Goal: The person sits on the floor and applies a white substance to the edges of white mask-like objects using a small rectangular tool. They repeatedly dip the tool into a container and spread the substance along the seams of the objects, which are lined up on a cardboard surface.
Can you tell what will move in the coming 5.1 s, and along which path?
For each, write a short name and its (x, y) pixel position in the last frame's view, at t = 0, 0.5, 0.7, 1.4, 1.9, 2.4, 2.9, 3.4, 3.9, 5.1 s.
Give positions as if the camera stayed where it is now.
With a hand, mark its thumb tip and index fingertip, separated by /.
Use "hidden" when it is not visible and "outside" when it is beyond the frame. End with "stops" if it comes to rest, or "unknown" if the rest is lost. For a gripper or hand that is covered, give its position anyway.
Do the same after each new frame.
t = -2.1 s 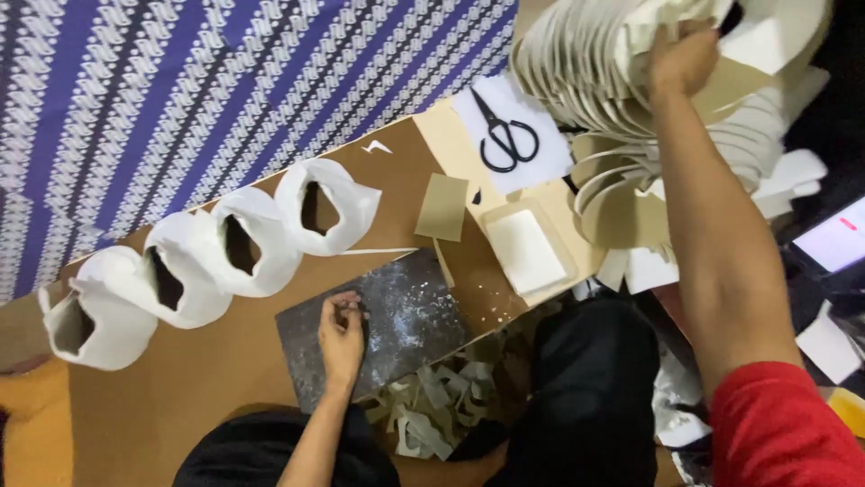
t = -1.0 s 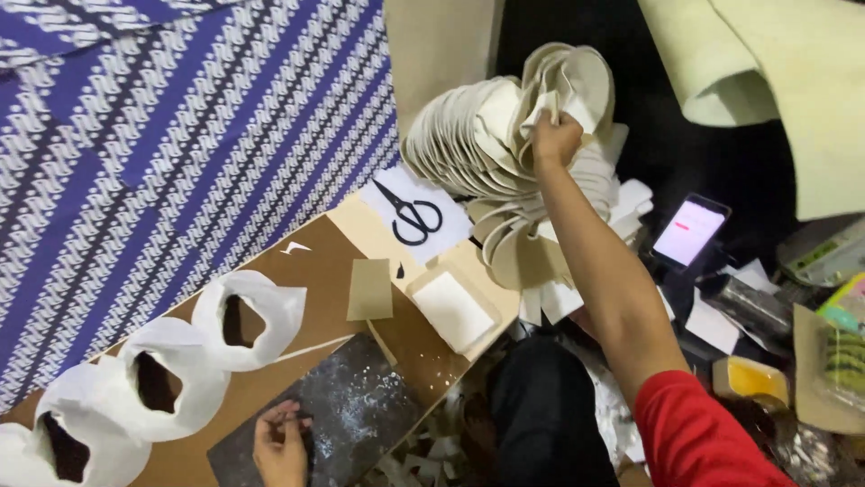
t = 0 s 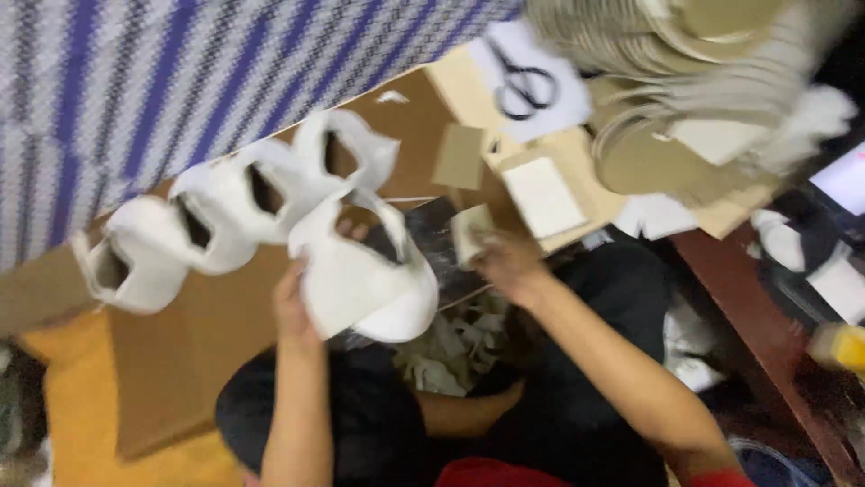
white fabric shoe upper (mask-like piece): (362, 271) (392, 239) (390, 253) (405, 263) (385, 254) (377, 246) (391, 248) (384, 246) (388, 251) (388, 251)
small rectangular sponge applicator: (472, 234) (443, 249) (436, 276) (452, 312) (427, 285) (430, 285) (543, 168) (437, 221) (415, 242) (418, 238)
left hand: (309, 248)/(335, 218) (399, 297)/(401, 269) (364, 221)/(385, 233) (397, 221)/(351, 230) (358, 208)/(327, 203) (407, 259)/(409, 232) (423, 260)/(414, 227) (429, 253)/(430, 243) (415, 245)/(409, 229) (407, 249)/(409, 234)
right hand: (487, 239)/(482, 235) (445, 250)/(437, 235) (436, 280)/(432, 265) (449, 314)/(449, 306) (422, 288)/(428, 285) (424, 287)/(431, 276) (537, 173)/(537, 154) (430, 221)/(444, 216) (418, 240)/(429, 232) (425, 239)/(426, 227)

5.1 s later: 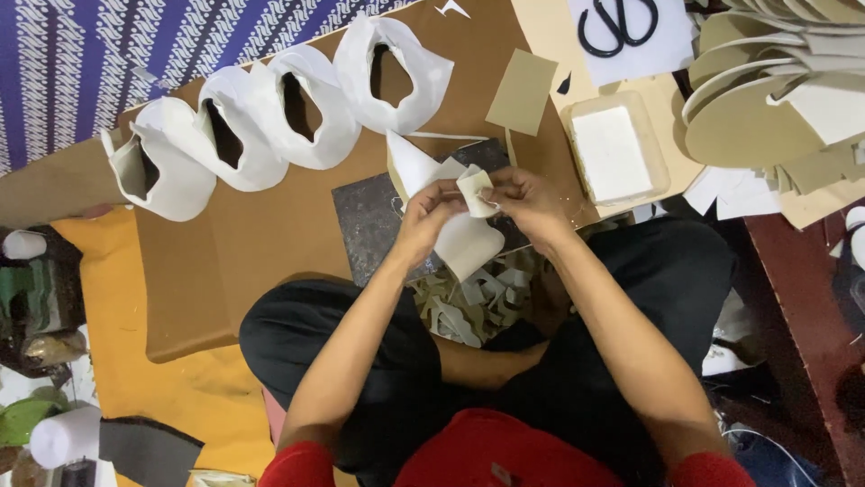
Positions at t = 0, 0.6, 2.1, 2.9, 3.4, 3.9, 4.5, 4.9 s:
white fabric shoe upper (mask-like piece): (443, 206) (443, 206) (446, 195) (452, 189) (430, 188) (441, 183) (429, 197) (427, 198)
small rectangular sponge applicator: (476, 192) (478, 202) (610, 136) (600, 151) (601, 149) (598, 151) (596, 151) (584, 128)
left hand: (463, 203)/(466, 187) (472, 204)/(469, 194) (445, 193)/(418, 187) (430, 160)/(431, 178) (398, 153)/(419, 163) (417, 176)/(424, 183) (451, 212)/(445, 182) (467, 227)/(460, 184)
right hand: (484, 194)/(487, 181) (476, 213)/(485, 195) (610, 143)/(627, 136) (600, 154)/(618, 149) (602, 153)/(620, 150) (597, 156)/(614, 148) (591, 160)/(604, 154) (580, 126)/(597, 119)

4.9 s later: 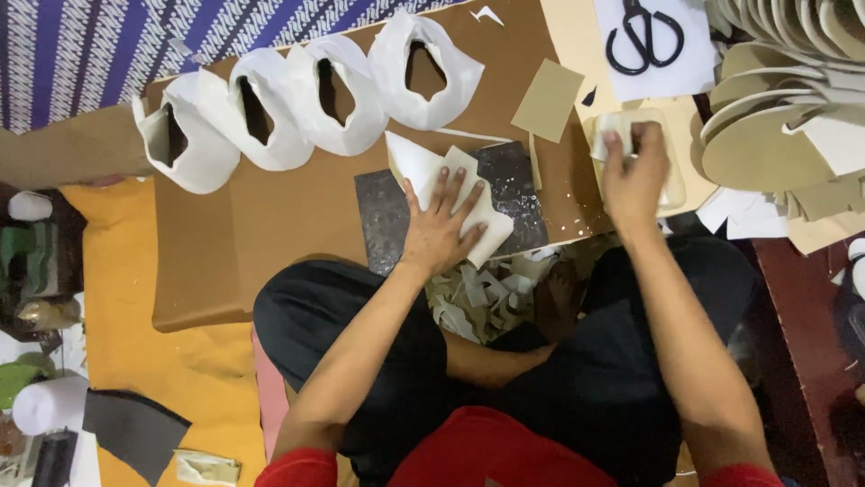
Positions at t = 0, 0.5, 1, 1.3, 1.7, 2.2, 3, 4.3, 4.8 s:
small rectangular sponge applicator: (614, 137) (485, 172) (440, 218) (464, 141) (477, 172) (483, 187) (518, 209) (467, 140) (508, 233)
left hand: (485, 225)/(483, 182) (469, 241)/(438, 206) (469, 252)/(433, 230) (475, 251)/(433, 224) (472, 250)/(435, 224) (475, 266)/(435, 221) (476, 255)/(436, 220) (482, 269)/(434, 228) (445, 190)/(394, 181)
right hand: (609, 134)/(627, 128) (485, 161)/(489, 166) (434, 208)/(439, 199) (464, 140)/(469, 133) (476, 187)/(474, 179) (483, 196)/(487, 188) (516, 220)/(521, 212) (466, 144)/(473, 129) (511, 235)/(513, 232)

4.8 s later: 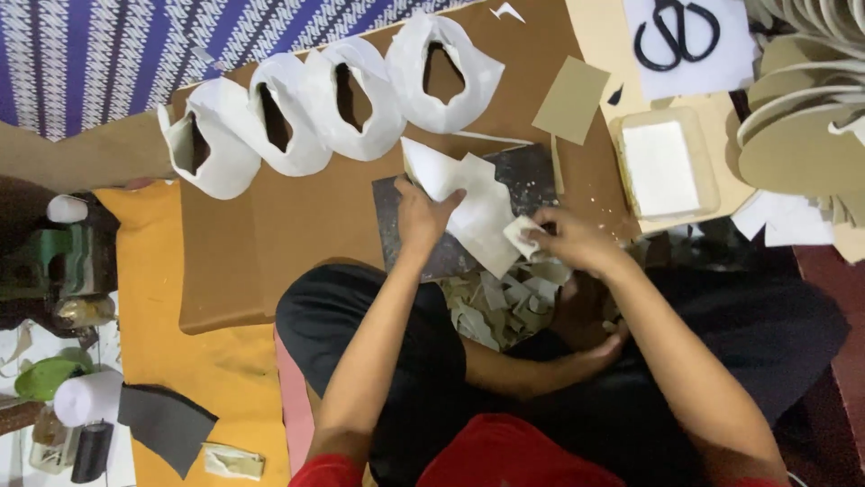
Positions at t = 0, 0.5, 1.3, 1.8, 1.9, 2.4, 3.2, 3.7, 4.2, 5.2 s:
white fabric shoe upper (mask-like piece): (466, 203) (449, 196) (449, 194) (448, 192) (449, 188) (468, 198) (467, 204) (500, 227) (502, 217) (489, 196)
small rectangular sponge applicator: (524, 235) (523, 188) (521, 185) (546, 192) (553, 192) (489, 228) (566, 179) (537, 203) (519, 192) (474, 216)
left hand: (461, 191)/(409, 182) (427, 200)/(384, 179) (484, 225)/(483, 195) (499, 228)/(505, 209) (474, 215)/(473, 200) (472, 226)/(473, 211) (457, 221)/(459, 208) (409, 152)/(438, 157) (476, 218)/(451, 166) (489, 241)/(456, 195)
right hand: (528, 238)/(529, 234) (526, 190)/(530, 177) (528, 190)/(522, 182) (541, 193)/(551, 191) (552, 192)/(557, 191) (498, 235)/(485, 225) (563, 179)/(572, 172) (537, 200)/(535, 195) (517, 197)/(518, 182) (481, 215)/(474, 206)

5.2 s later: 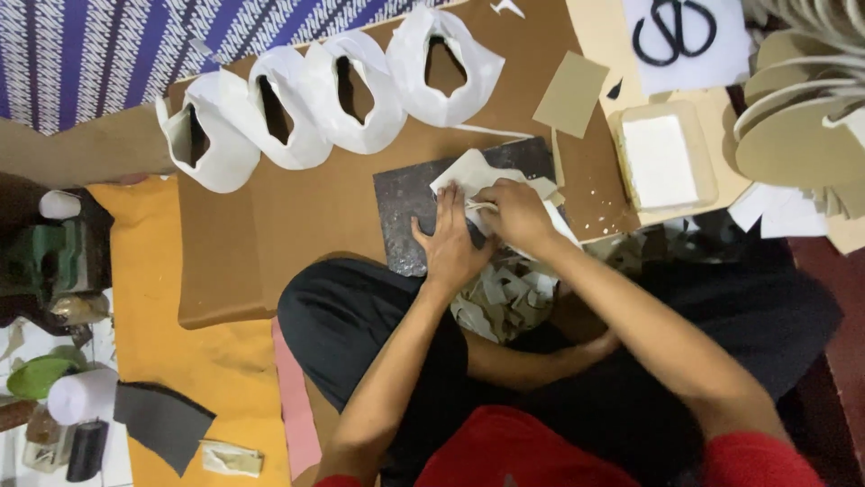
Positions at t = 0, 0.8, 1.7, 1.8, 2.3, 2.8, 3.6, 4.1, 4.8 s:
white fabric shoe upper (mask-like piece): (493, 192) (493, 207) (501, 202) (508, 207) (510, 211) (512, 213) (512, 217) stops
small rectangular sponge applicator: (478, 212) (464, 159) (505, 170) (510, 172) (534, 178) (545, 198) (484, 148) (545, 177) (518, 196)
left hand: (494, 238)/(460, 191) (487, 227)/(460, 202) (495, 228)/(462, 200) (493, 229)/(463, 199) (494, 230)/(461, 202) (493, 231)/(463, 197) (497, 236)/(465, 201) (482, 215)/(464, 204) (466, 169)/(462, 175)
right hand: (485, 212)/(478, 203) (469, 168)/(468, 162) (499, 193)/(504, 192) (520, 180)/(517, 170) (538, 176)/(535, 175) (553, 201)/(540, 197) (490, 147)/(487, 144) (540, 181)/(543, 166) (517, 199)/(516, 189)

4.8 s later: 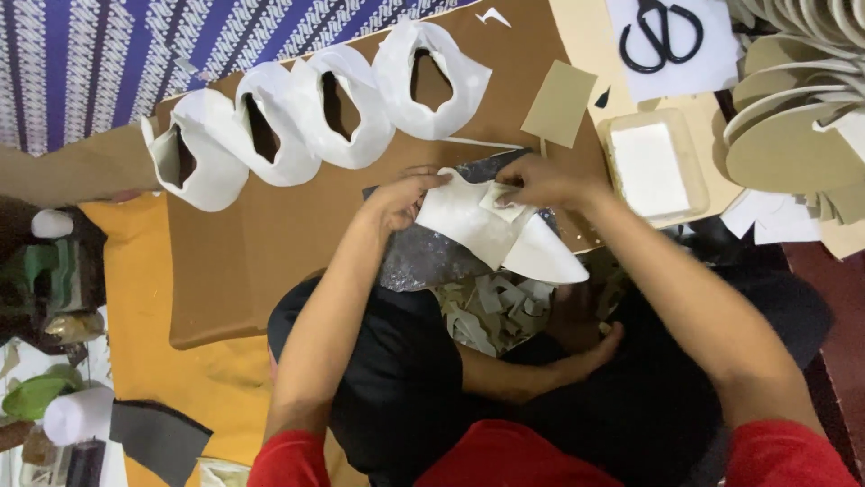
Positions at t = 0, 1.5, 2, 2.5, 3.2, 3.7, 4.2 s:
white fabric shoe upper (mask-like piece): (497, 227) (509, 204) (514, 185) (508, 192) (514, 184) (480, 173) (478, 179)
small rectangular sponge applicator: (504, 202) (494, 171) (495, 221) (472, 157) (516, 222) (517, 210) (525, 207)
left hand: (452, 175)/(449, 181) (456, 211)/(467, 204) (471, 227)/(470, 200) (472, 224)/(464, 193) (466, 201)/(447, 183) (470, 182)/(463, 184) (485, 192)/(468, 188)
right hand: (502, 204)/(502, 194) (510, 182)/(495, 183) (501, 223)/(494, 220) (482, 158)/(478, 154) (520, 215)/(522, 210) (518, 209)/(513, 193) (514, 197)/(533, 193)

